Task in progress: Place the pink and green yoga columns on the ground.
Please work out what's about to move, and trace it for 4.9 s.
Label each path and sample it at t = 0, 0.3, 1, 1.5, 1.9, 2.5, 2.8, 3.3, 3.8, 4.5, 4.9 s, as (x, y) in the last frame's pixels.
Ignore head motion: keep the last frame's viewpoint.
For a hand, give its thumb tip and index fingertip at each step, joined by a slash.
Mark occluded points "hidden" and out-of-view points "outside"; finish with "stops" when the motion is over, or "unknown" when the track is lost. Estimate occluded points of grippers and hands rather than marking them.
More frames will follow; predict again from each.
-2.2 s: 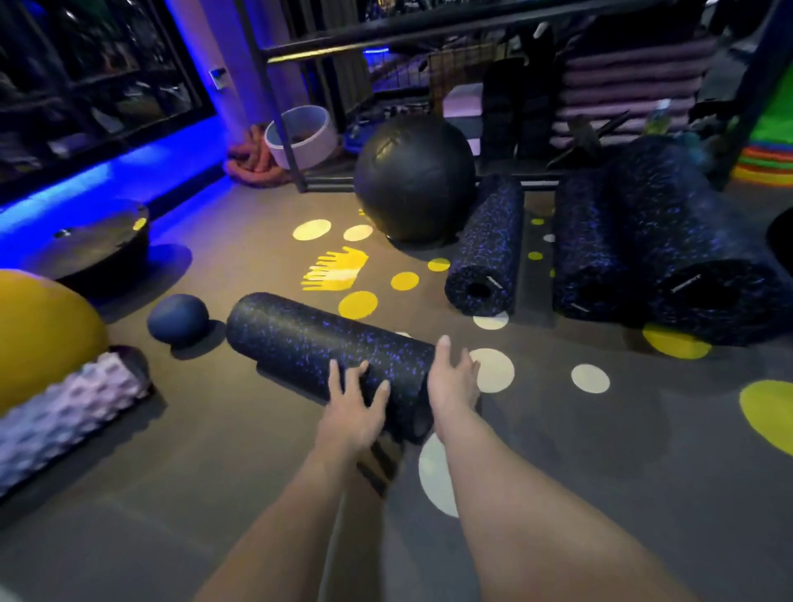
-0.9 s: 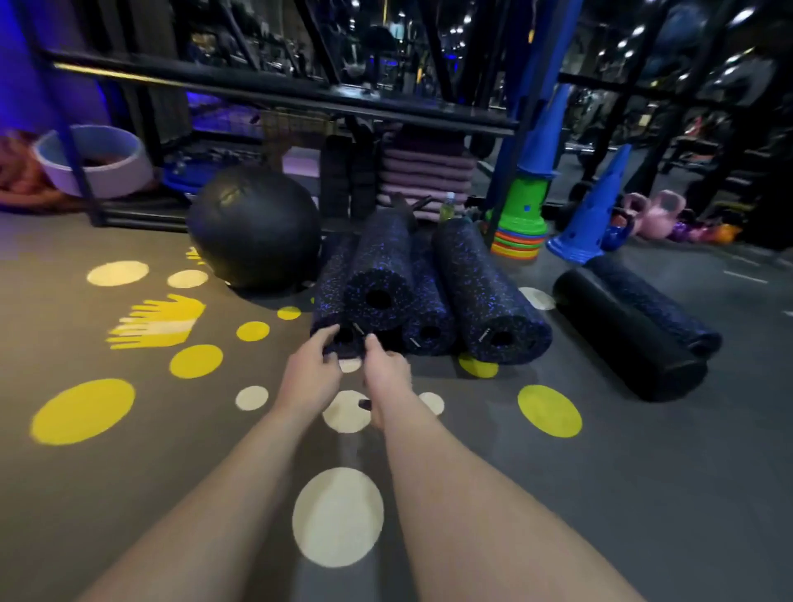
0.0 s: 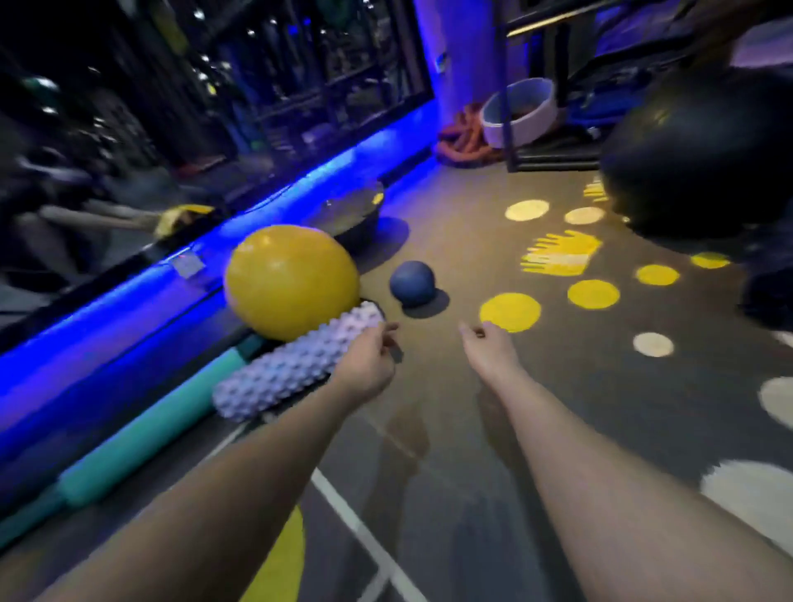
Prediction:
pink knobbly foam roller: (297, 362) (297, 362) (283, 359) (325, 429) (323, 430) (537, 381) (562, 378) (695, 229) outside (788, 183) (788, 183)
smooth green foam roller: (155, 426) (155, 426) (155, 426) (84, 415) (139, 428) (382, 411) (458, 424) (546, 322) (657, 249) outside outside
left hand: (380, 358)/(394, 337) (262, 362)/(279, 341) (255, 374)/(241, 360) (190, 433)/(149, 397) (217, 447)/(199, 417) (388, 389)/(373, 356) (460, 498)/(445, 451) (561, 361)/(535, 341) (708, 244)/(674, 250) (693, 298)/(685, 280) (684, 344)/(690, 331)
right hand: (460, 324)/(466, 338) (354, 357)/(362, 360) (271, 396)/(284, 385) (317, 439)/(314, 394) (306, 464)/(326, 405) (517, 351)/(557, 357) (530, 440)/(608, 420) (653, 253)/(684, 264) outside outside outside

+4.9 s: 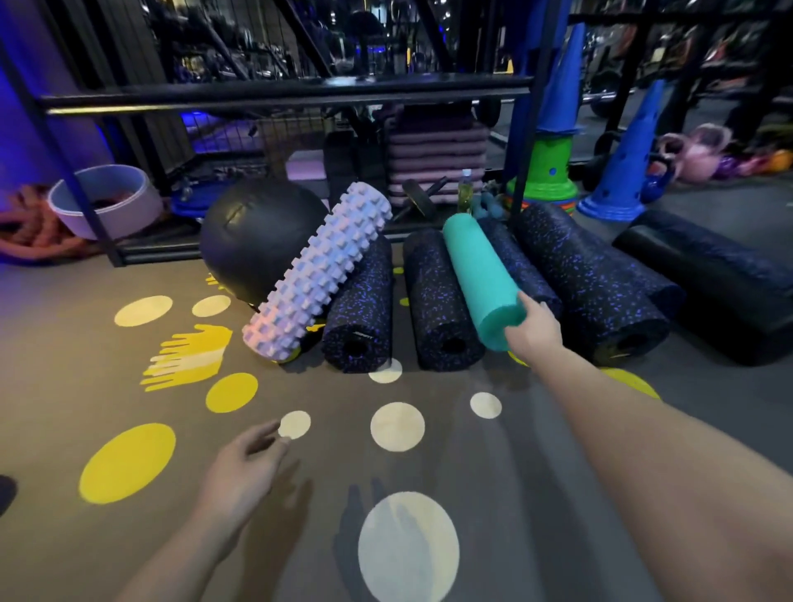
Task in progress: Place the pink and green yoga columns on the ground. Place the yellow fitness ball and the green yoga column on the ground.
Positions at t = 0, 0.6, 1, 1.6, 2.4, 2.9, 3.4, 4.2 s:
smooth green foam roller: (483, 279) (476, 303) stops
yellow fitness ball: outside outside outside outside outside (104, 327) (44, 295) (44, 295)
left hand: (289, 439)/(288, 425) (239, 447)/(242, 418) outside outside outside outside outside unknown
right hand: (506, 327)/(525, 291) (389, 363)/(387, 321) outside outside (30, 508)/(35, 547) (57, 402)/(99, 420) outside unknown

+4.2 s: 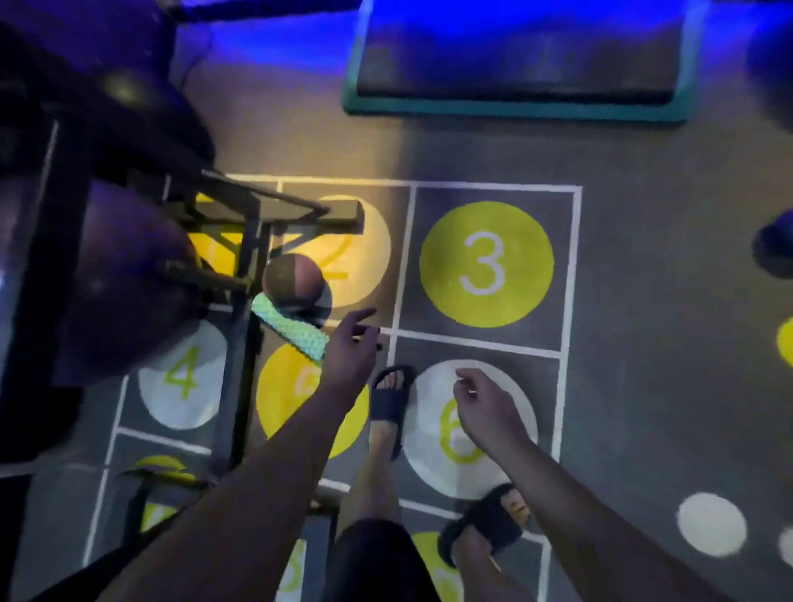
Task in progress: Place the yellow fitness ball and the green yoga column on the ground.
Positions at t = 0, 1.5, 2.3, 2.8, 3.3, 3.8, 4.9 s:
teal textured foam roller: (295, 329) (243, 273) (369, 257) (496, 285) outside outside hidden
small black and brown medicine ball: (294, 282) (285, 273) (418, 258) (556, 270) outside stops
left hand: (373, 330)/(378, 313) (272, 292)/(255, 293) (392, 274)/(381, 276) (504, 303)/(496, 303) outside outside unknown
right hand: (461, 383)/(454, 374) (296, 271)/(288, 251) (435, 266)/(436, 285) (556, 306)/(563, 311) (749, 400)/(727, 393) outside unknown

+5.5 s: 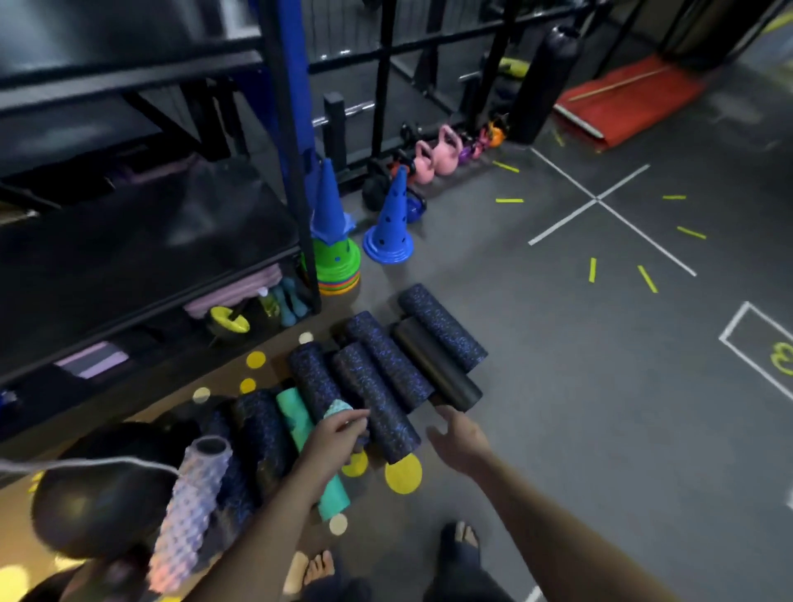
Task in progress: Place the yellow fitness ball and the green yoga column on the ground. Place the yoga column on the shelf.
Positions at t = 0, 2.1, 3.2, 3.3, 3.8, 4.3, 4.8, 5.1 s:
smooth green foam roller: (310, 449) (310, 449) (77, 405) (35, 377) outside outside outside outside
teal textured foam roller: (338, 412) (413, 510) (251, 368) (225, 340) (169, 92) outside outside outside
left hand: (362, 422)/(371, 415) (353, 511)/(329, 524) (172, 495)/(152, 502) (137, 473)/(119, 484) (2, 126)/outside outside outside outside
right hand: (431, 429)/(438, 412) (396, 521)/(414, 534) (225, 391)/(261, 379) (193, 362)/(245, 346) (146, 76)/(178, 101) outside outside outside

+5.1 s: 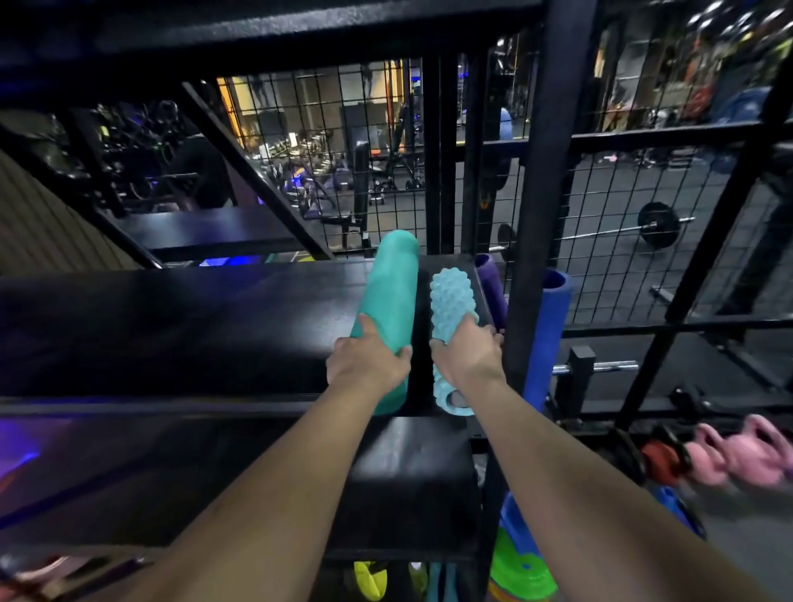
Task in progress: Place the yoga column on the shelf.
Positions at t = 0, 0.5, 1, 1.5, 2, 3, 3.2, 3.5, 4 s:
black blue-speckled foam roller: outside outside outside outside outside (350, 557) (387, 511) (425, 457) (429, 483)
smooth green foam roller: (388, 317) (378, 322) hidden hidden hidden (368, 347) (368, 347) hidden hidden
teal textured foam roller: (455, 338) (442, 343) hidden hidden hidden (430, 357) (430, 357) hidden hidden
left hand: (408, 342)/(359, 308) (382, 310)/(344, 311) outside outside outside outside (354, 570)/(360, 572) (412, 524)/(394, 503) outside
right hand: (439, 341)/(475, 321) (428, 322)/(457, 319) outside outside outside outside/(360, 601) (370, 551)/(405, 544) (440, 523)/(443, 501) outside

